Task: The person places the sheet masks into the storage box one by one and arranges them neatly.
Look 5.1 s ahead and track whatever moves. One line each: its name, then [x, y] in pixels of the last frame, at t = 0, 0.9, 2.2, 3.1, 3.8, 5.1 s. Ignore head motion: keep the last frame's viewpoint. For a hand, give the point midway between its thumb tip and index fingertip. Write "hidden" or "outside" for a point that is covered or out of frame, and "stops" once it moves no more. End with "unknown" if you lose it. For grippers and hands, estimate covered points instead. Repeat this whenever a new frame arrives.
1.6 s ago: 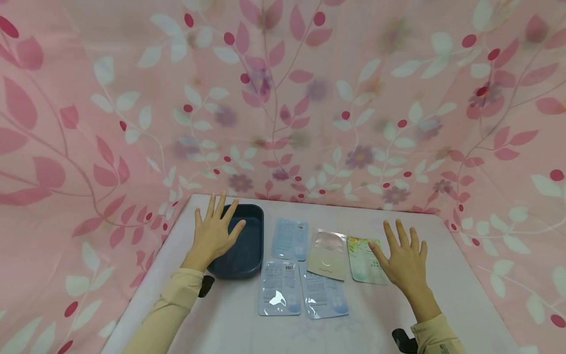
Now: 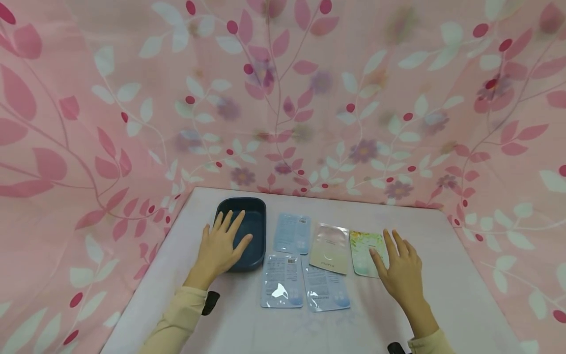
left hand: [245, 225] [226, 258] [223, 269] stops
right hand: [378, 244] [374, 267] [357, 314] [345, 320] [344, 314] [348, 293]

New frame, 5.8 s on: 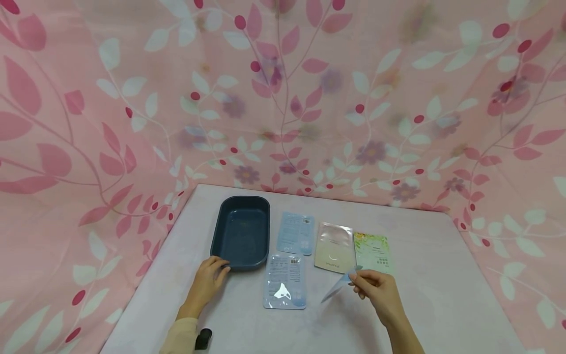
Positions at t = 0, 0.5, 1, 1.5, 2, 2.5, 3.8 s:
pale blue sheet mask packet: [341, 284] [333, 262] [316, 251] [298, 241] [286, 239] [266, 233] [259, 239]
right hand: [349, 278] [344, 256] [330, 241] [310, 230] [295, 222] [273, 216] [266, 231]

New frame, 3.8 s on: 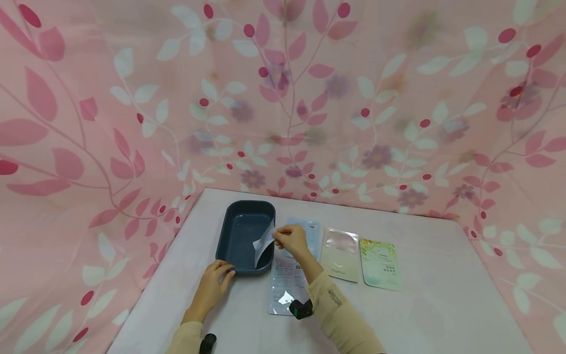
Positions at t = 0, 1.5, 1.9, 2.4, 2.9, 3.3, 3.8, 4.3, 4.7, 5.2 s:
pale blue sheet mask packet: [264, 243] [246, 248] stops
right hand: [271, 236] [261, 256] [277, 257] [324, 260] [371, 271] [388, 279] [408, 286] [404, 287] [399, 286] [397, 288]

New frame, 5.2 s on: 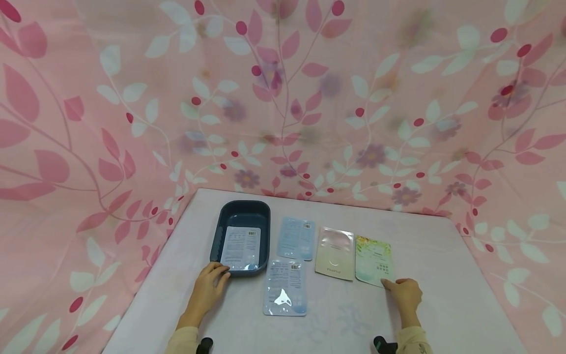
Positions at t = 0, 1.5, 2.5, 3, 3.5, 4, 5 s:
green floral sheet mask packet: [374, 262] [376, 248] [366, 237] [356, 233] [341, 228] [329, 227] [299, 228]
right hand: [392, 286] [396, 265] [382, 247] [372, 244] [357, 239] [345, 238] [313, 236]

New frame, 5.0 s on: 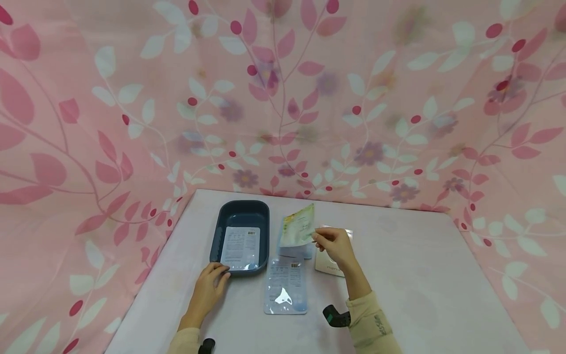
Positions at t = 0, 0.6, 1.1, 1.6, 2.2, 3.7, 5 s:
green floral sheet mask packet: [298, 227] [283, 230] [276, 232] [270, 239] [260, 245] [243, 248] [243, 248]
right hand: [312, 235] [297, 236] [290, 238] [282, 243] [274, 252] [280, 259] [355, 271]

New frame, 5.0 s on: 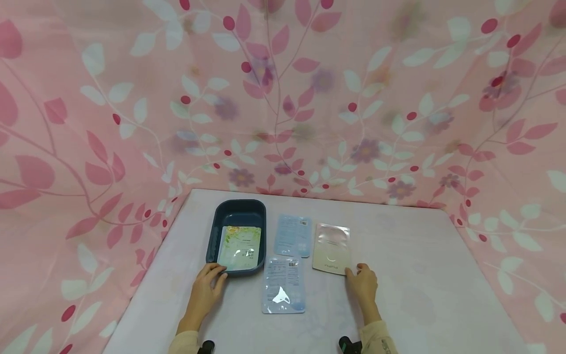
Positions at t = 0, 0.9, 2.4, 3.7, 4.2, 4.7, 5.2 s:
beige and pink sheet mask packet: [332, 249] [332, 249] [337, 242] [322, 227] [309, 226] [297, 224] [278, 224]
right hand: [352, 269] [347, 271] [344, 249] [328, 233] [315, 229] [304, 228] [284, 226]

